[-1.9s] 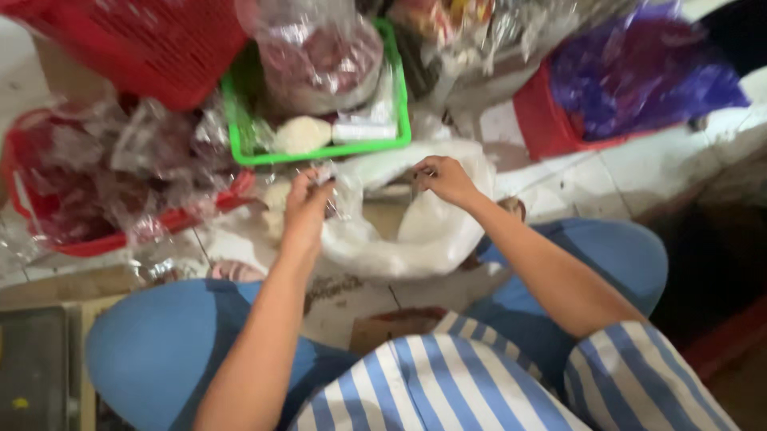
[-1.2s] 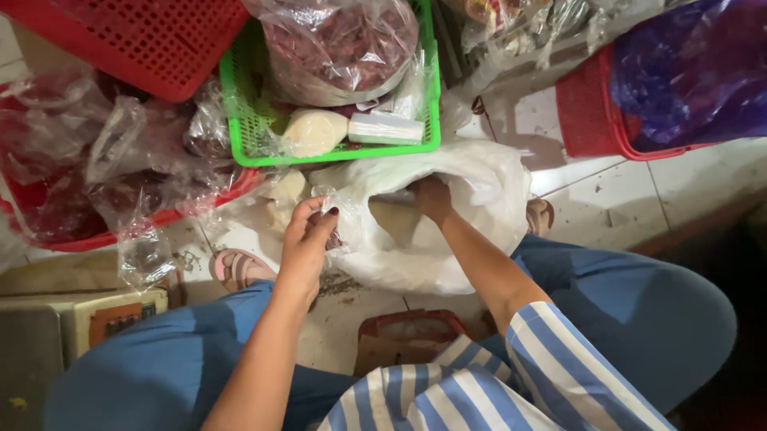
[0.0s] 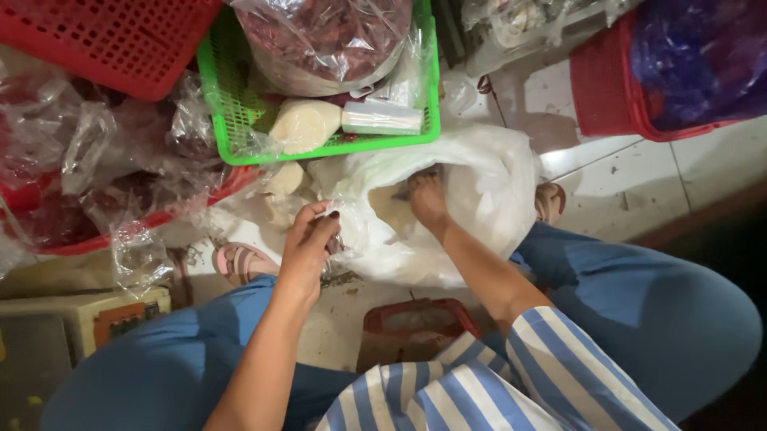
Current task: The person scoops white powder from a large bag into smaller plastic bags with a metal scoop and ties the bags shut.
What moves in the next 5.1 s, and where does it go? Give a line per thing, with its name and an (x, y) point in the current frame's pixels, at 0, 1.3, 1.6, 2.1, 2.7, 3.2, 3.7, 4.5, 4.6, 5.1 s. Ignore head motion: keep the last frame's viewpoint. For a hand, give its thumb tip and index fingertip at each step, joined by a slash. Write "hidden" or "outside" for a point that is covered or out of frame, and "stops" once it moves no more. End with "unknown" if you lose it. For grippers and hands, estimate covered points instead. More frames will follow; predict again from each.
metal scoop: (407, 189) (444, 212) (487, 216) (474, 267) (453, 238) (422, 201) (419, 186) (428, 206) (436, 206) (445, 239)
small clear plastic bag: (334, 232) (366, 209) (398, 207) (434, 235) (405, 229) (329, 220) (300, 237) (346, 227) (354, 221) (404, 219)
left hand: (334, 223)/(333, 207) (371, 193)/(370, 184) (404, 189)/(400, 182) (440, 220)/(441, 196) (394, 205)/(390, 180) (318, 218)/(312, 191) (286, 245)/(280, 212) (333, 225)/(328, 193) (342, 216)/(337, 187) (401, 201)/(396, 171)
right hand: (412, 192)/(411, 181) (470, 187)/(465, 192) (524, 187)/(518, 193) (485, 238)/(507, 223) (478, 216)/(493, 199) (436, 191)/(440, 187) (423, 199)/(422, 186) (449, 184)/(449, 196) (458, 181)/(460, 194) (466, 206)/(485, 197)

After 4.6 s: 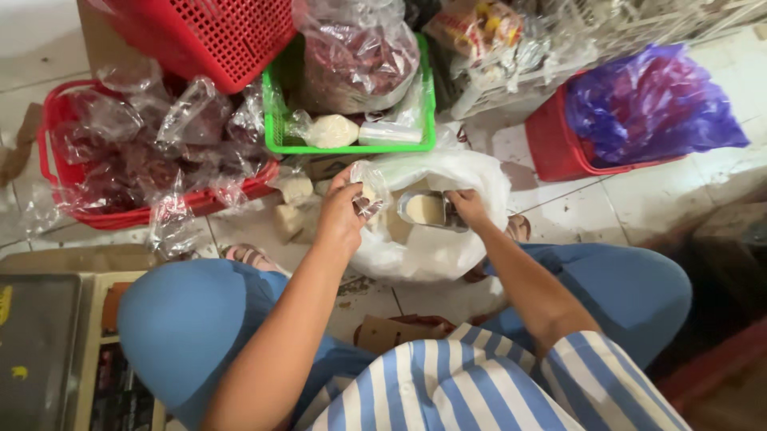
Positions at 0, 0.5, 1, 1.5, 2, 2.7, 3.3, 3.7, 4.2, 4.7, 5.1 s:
metal scoop: (429, 210) (440, 178) (427, 177) (439, 211) hidden hidden hidden hidden (397, 216) stops
small clear plastic bag: (369, 194) (406, 201) (409, 196) (388, 186) (401, 213) (414, 220) (417, 220) (388, 203) (282, 197) (271, 209) (258, 211)
left hand: (361, 187)/(358, 167) (406, 184)/(403, 164) (404, 185)/(403, 163) (383, 183)/(383, 159) (395, 205)/(397, 185) (401, 217)/(406, 208) (402, 210)/(410, 206) (377, 192)/(380, 187) (263, 179)/(266, 180) (246, 193)/(248, 196) (213, 199)/(206, 191)
right hand: (447, 192)/(448, 204) (460, 170)/(473, 168) (445, 167)/(450, 166) (457, 222)/(465, 216) (420, 209)/(415, 209) (431, 203)/(435, 203) (437, 202)/(440, 201) (450, 192)/(442, 180) (442, 190)/(432, 179) (422, 230)/(423, 220) (422, 220)/(424, 214)

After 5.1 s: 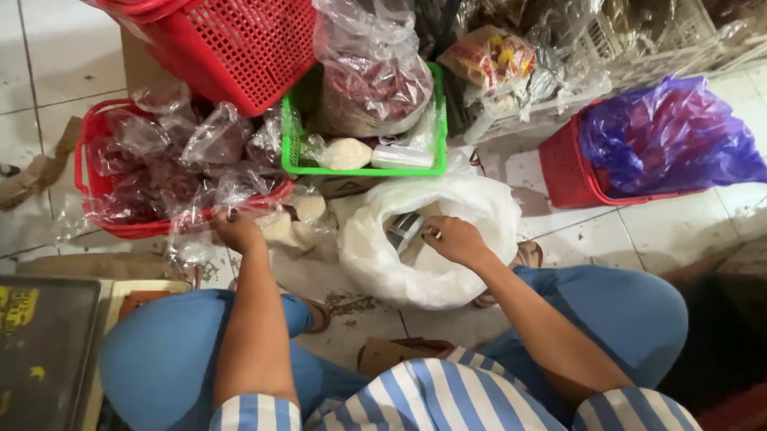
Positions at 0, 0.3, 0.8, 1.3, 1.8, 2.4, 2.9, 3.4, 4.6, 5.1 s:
small clear plastic bag: hidden hidden hidden (411, 168) (408, 201) (423, 195) (441, 183) (436, 182) (419, 249) (416, 239)
left hand: (230, 211)/(225, 204) (264, 220)/(263, 220) (293, 207)/(289, 204) (330, 207)/(327, 202) (406, 219)/(407, 202) (359, 195)/(362, 189) (338, 183)/(341, 184) (342, 181)/(343, 189) (426, 237)/(422, 234) (394, 214)/(395, 217)
right hand: (426, 237)/(428, 231) (425, 197)/(423, 186) (418, 160)/(419, 161) (426, 151)/(426, 148) (413, 191)/(421, 196) (501, 190)/(495, 188) (530, 166)/(523, 165) (531, 165)/(527, 168) (420, 228)/(419, 235) (428, 227)/(444, 235)

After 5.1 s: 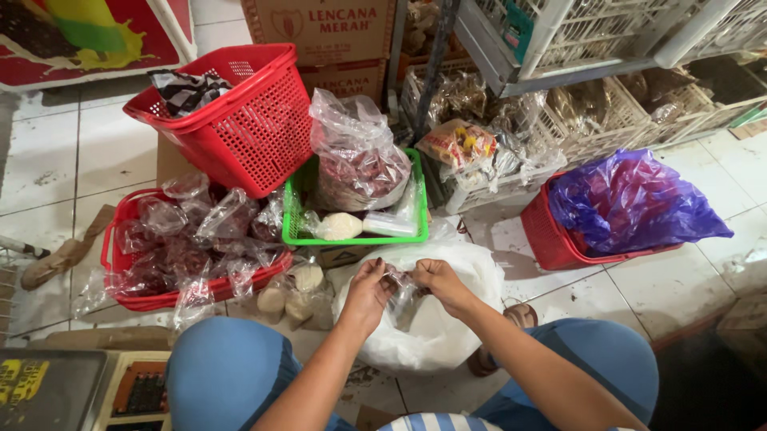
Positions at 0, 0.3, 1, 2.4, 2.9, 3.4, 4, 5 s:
small clear plastic bag: (401, 285) (405, 279) (408, 281) (405, 270) (406, 270) (392, 275) (396, 284) (345, 275)
left hand: (381, 263)/(381, 265) (390, 265)/(392, 267) (398, 282)/(397, 281) (398, 278)/(394, 277) (392, 262)/(391, 261) (387, 270)/(385, 267) (399, 274)/(398, 268) (351, 274)/(336, 263)
right hand: (412, 274)/(427, 280) (415, 276)/(423, 275) (410, 280)/(412, 268) (406, 274)/(406, 262) (413, 265)/(415, 257) (409, 277)/(408, 256) (407, 289)/(400, 279) (406, 300)/(404, 295)

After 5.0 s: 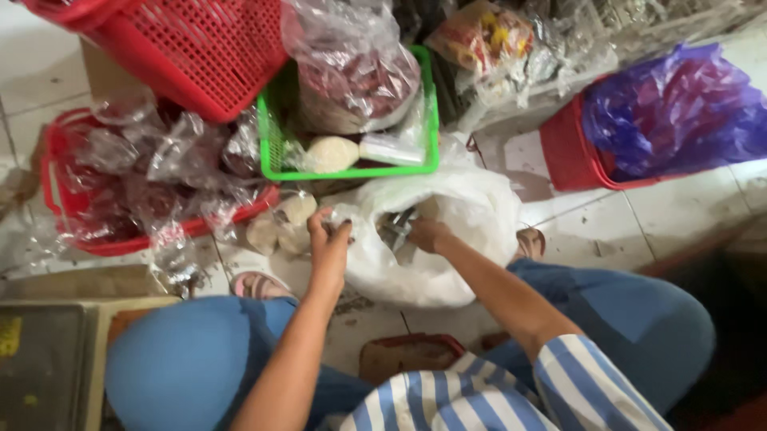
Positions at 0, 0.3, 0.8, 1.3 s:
right hand: (408, 234)/(405, 228) (400, 229)/(393, 219) (401, 235)/(400, 228) (432, 251)/(426, 241)

